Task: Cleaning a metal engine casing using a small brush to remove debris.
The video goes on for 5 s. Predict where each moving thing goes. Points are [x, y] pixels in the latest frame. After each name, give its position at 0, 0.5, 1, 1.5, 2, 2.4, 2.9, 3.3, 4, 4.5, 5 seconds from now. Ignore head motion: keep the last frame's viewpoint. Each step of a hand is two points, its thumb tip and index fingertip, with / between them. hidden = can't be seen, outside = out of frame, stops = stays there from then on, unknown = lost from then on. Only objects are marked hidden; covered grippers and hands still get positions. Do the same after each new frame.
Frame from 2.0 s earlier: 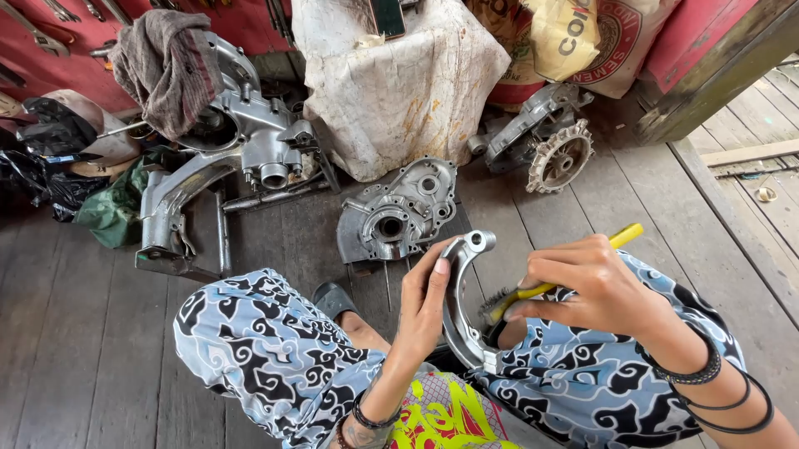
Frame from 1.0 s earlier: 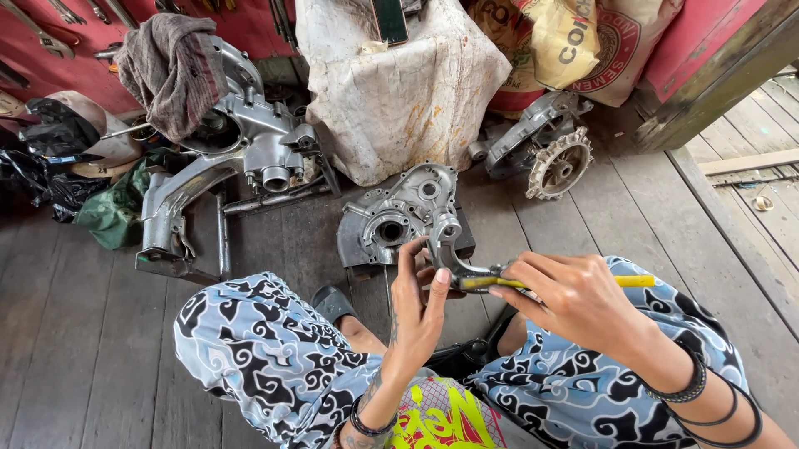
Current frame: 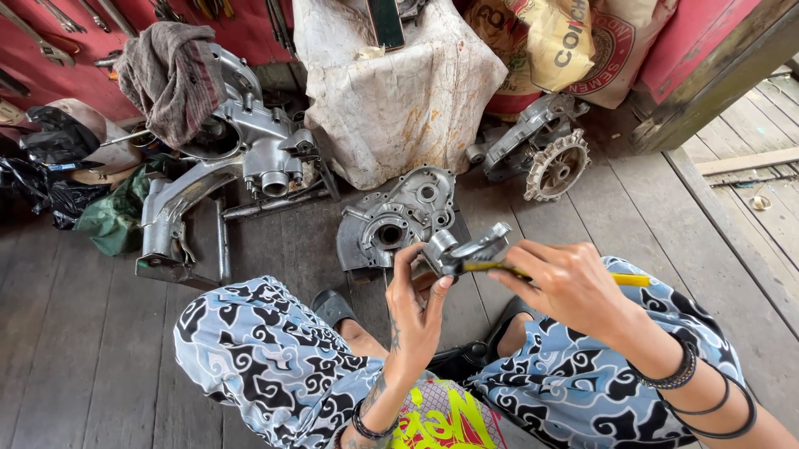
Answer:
curved silver metal brake shoe: [462, 253] [460, 276] [459, 271] [464, 283] [458, 275] [457, 277] [467, 270] [456, 273] [458, 272] [429, 217] [428, 168]
yellow-handled wire brush: [549, 273] [510, 279] [597, 243] [545, 269] [541, 293] [541, 291] [554, 286] [568, 286] [543, 297] [548, 197] [520, 181]
left hand: [450, 277]/[428, 246] [471, 294]/[444, 255] [446, 277]/[423, 245] [434, 272]/[434, 246] [431, 267]/[415, 245] [416, 257]/[418, 244] [404, 257]/[425, 243] [385, 277]/[475, 263] [403, 307]/[465, 253] [371, 246]/[440, 216] [388, 192]/[440, 141]
right hand: [500, 271]/[513, 267] [489, 282]/[508, 285] [535, 256]/[562, 249] [509, 287]/[520, 282] [487, 293]/[505, 289] [489, 289]/[511, 290] [505, 274]/[518, 279] [515, 288]/[516, 275] [497, 294]/[487, 270] [529, 223]/[541, 168] [501, 183]/[498, 172]

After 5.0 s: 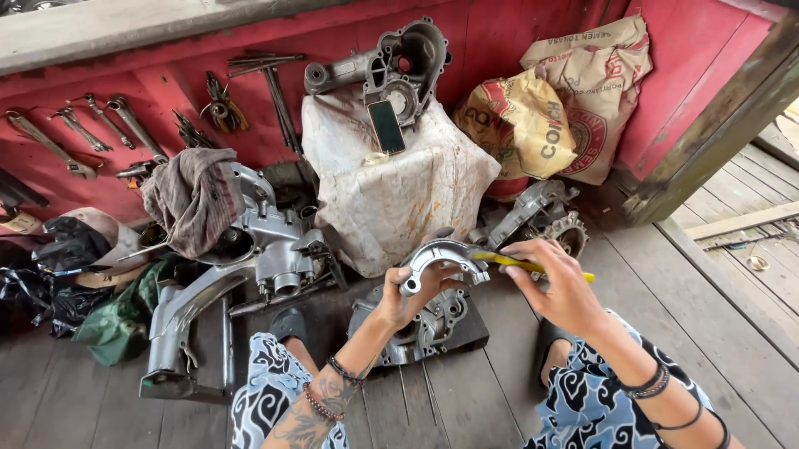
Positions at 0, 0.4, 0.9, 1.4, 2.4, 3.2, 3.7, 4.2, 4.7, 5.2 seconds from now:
curved silver metal brake shoe: [439, 252] [428, 247] [419, 235] [423, 238] [415, 232] [418, 232] [417, 231] [415, 242] [413, 228] [409, 229]
yellow-handled wire brush: [529, 266] [488, 262] [480, 247] [479, 251] [465, 236] [454, 253] [451, 255] [456, 253] [470, 239] [472, 243]
left hand: [402, 276]/[450, 225] [410, 268]/[429, 220] [426, 249]/[422, 221] [420, 265]/[433, 225] [404, 242]/[425, 230] [404, 238]/[432, 226] [402, 237]/[435, 225] [386, 247]/[417, 252] [392, 237]/[420, 214] [405, 240]/[427, 221]
right hand: [511, 267]/[508, 257] [476, 262]/[475, 261] [460, 245]/[462, 249] [464, 248]/[463, 249] [443, 236]/[443, 242] [440, 252]/[440, 256] [436, 252]/[436, 254] [439, 251]/[437, 254] [451, 234]/[451, 238] [453, 236]/[455, 243]

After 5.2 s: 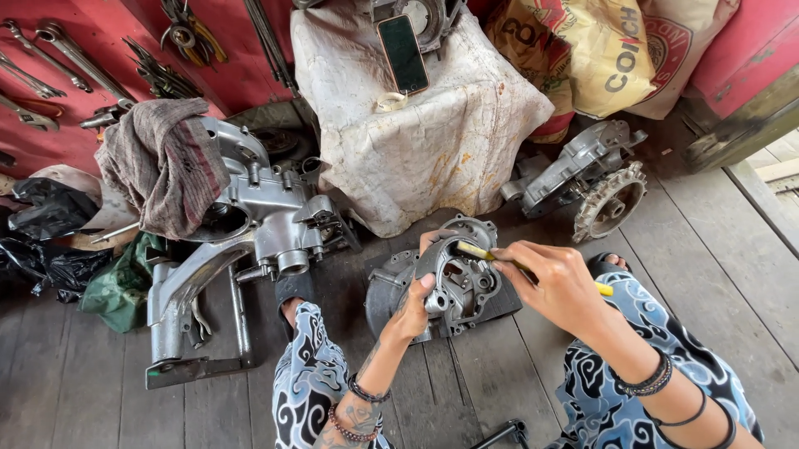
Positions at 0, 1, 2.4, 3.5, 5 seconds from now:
curved silver metal brake shoe: [437, 252] [431, 247] [430, 249] [444, 253] [457, 263]
left hand: [434, 276]/[461, 234] [438, 277]/[445, 223] [427, 274]/[471, 240] [430, 256]/[468, 235] [432, 268]/[472, 244]
right hand: [501, 257]/[504, 269] [509, 258]/[511, 263] [508, 262]/[509, 267] [502, 259]/[506, 267] [492, 277]/[497, 288]

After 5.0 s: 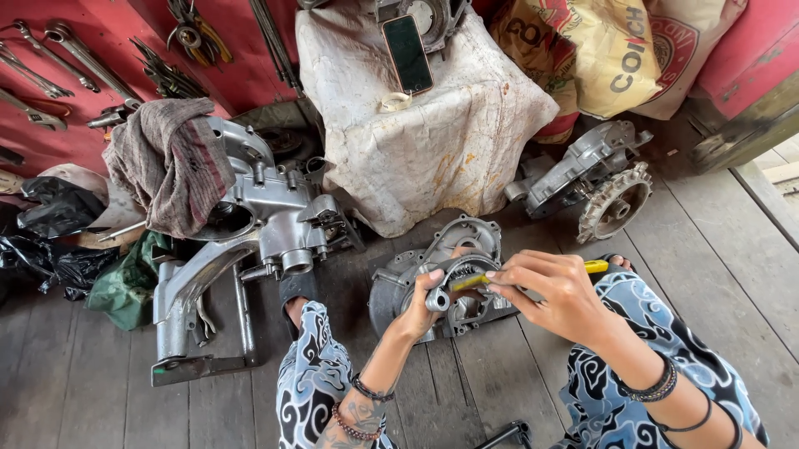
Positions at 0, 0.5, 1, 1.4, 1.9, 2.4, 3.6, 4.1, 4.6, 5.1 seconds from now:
curved silver metal brake shoe: [459, 263] [458, 263] [454, 263] [445, 258] [440, 259] [441, 255] [434, 255] [431, 251] [427, 243] [423, 231]
yellow-handled wire brush: [527, 274] [526, 279] [531, 271] [533, 271] [533, 273] [537, 270] [539, 274] [543, 276] [534, 276] [550, 265]
left hand: [435, 268]/[474, 244] [434, 270]/[470, 245] [428, 274]/[469, 249] [435, 276]/[465, 241] [433, 289]/[459, 238] [438, 282]/[459, 236] [432, 289]/[452, 231] [423, 289]/[447, 229] [393, 275]/[430, 225] [373, 255]/[416, 218]
right hand: [494, 277]/[500, 287] [494, 279]/[502, 290] [499, 273]/[505, 283] [501, 263]/[508, 271] [503, 268]/[508, 269] [504, 260]/[509, 269] [508, 263]/[511, 269] [514, 268]/[516, 272] [507, 265]/[510, 267] [522, 255]/[522, 250]

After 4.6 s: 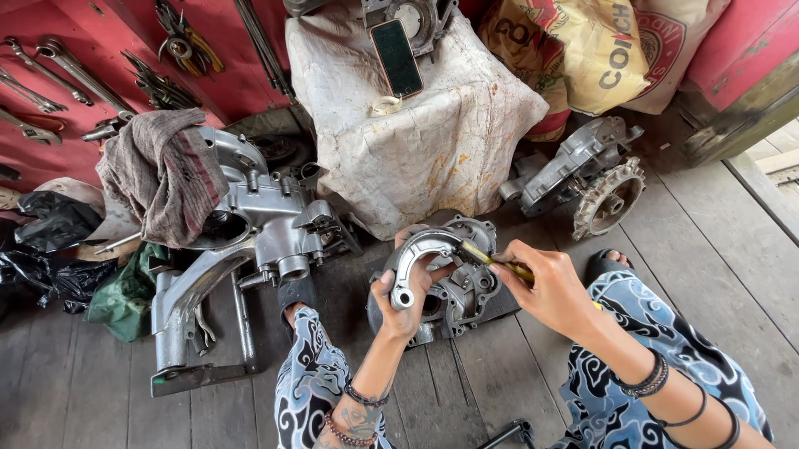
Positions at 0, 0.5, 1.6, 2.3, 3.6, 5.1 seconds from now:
yellow-handled wire brush: [527, 274] [542, 262] [549, 239] [538, 252] [549, 248] [565, 241]
left hand: [386, 277]/[422, 226] [367, 258]/[409, 219] [373, 258]/[441, 233] [367, 253]/[439, 230] [377, 259]/[443, 233] [377, 259]/[446, 238]
right hand: [500, 264]/[504, 266] [515, 253]/[515, 249] [509, 253]/[510, 252] [496, 262]/[500, 264] [494, 265]/[510, 264] [503, 255]/[520, 252]

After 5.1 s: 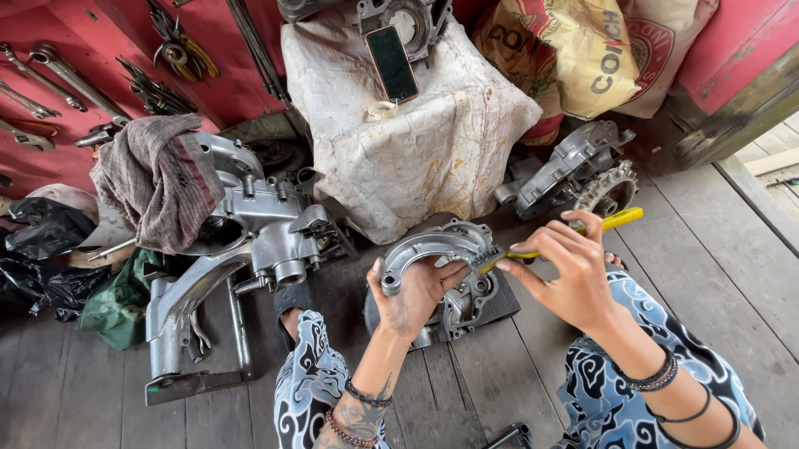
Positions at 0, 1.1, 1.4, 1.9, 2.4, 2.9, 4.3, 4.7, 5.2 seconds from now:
curved silver metal brake shoe: [424, 246] [425, 244] [428, 240] [442, 267] [447, 254] [452, 254] [453, 256] [449, 254] [425, 255]
yellow-handled wire brush: [559, 241] [557, 264] [557, 261] [558, 252] [554, 257] [542, 265] [513, 284] [508, 280] [568, 226]
left hand: [373, 260]/[442, 239] [387, 286]/[425, 220] [366, 259]/[433, 225] [367, 291]/[457, 226] [407, 292]/[452, 223] [416, 291]/[456, 226] [422, 297]/[466, 233] [406, 285]/[458, 231] [349, 263]/[432, 216]
right hand: [498, 255]/[515, 252] [511, 256]/[528, 258] [516, 248]/[528, 255] [519, 238]/[529, 238] [506, 256]/[512, 253] [493, 266]/[502, 264] [468, 292]/[481, 285] [468, 282]/[478, 283] [536, 216]/[536, 213]

